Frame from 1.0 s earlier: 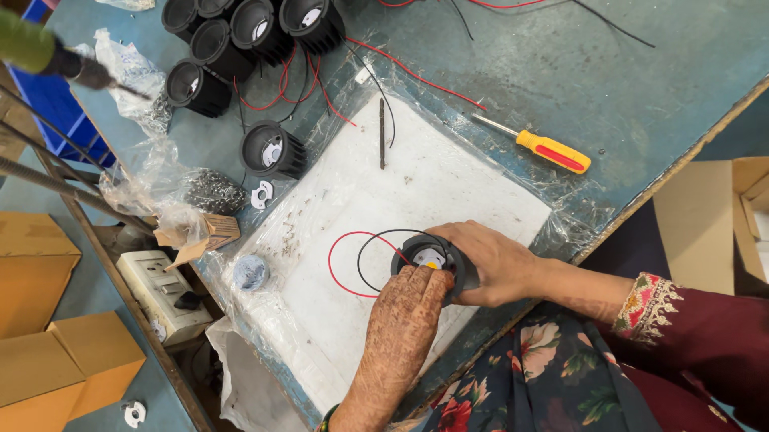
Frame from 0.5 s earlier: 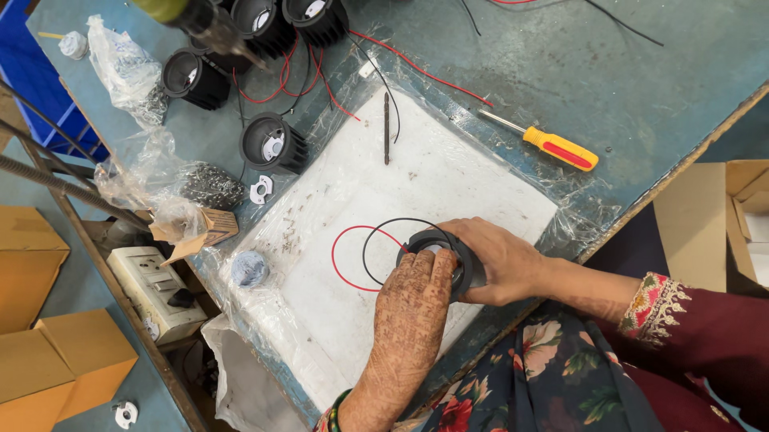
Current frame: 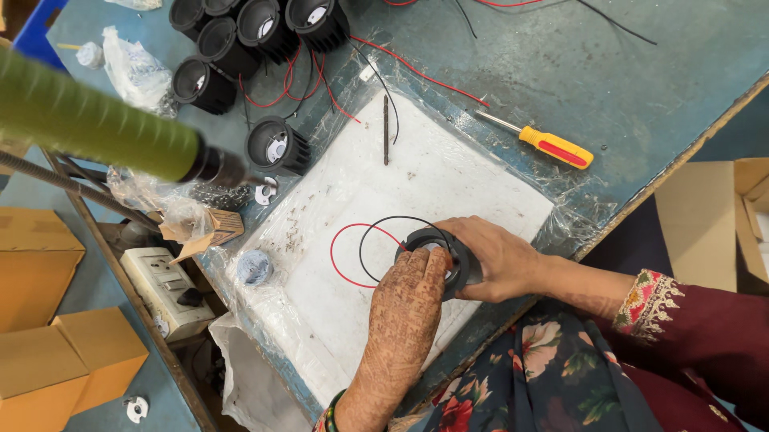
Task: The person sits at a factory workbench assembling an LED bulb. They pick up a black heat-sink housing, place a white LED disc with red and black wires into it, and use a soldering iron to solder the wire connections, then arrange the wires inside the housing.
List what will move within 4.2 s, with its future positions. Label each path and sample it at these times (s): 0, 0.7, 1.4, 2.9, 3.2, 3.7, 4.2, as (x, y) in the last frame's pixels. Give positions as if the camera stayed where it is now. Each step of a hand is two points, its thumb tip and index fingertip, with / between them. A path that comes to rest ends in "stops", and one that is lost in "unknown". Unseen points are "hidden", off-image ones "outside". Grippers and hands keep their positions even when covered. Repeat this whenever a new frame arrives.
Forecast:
left hand: (437, 284)/(443, 264) (449, 278)/(453, 259) (439, 300)/(447, 277) (451, 296)/(457, 273) (452, 287)/(456, 267) (447, 287)/(456, 273) (453, 266)/(459, 256)
right hand: (452, 294)/(431, 232) (457, 294)/(433, 231) (454, 297)/(432, 234) (459, 292)/(432, 230) (463, 295)/(436, 228) (458, 299)/(433, 239) outside

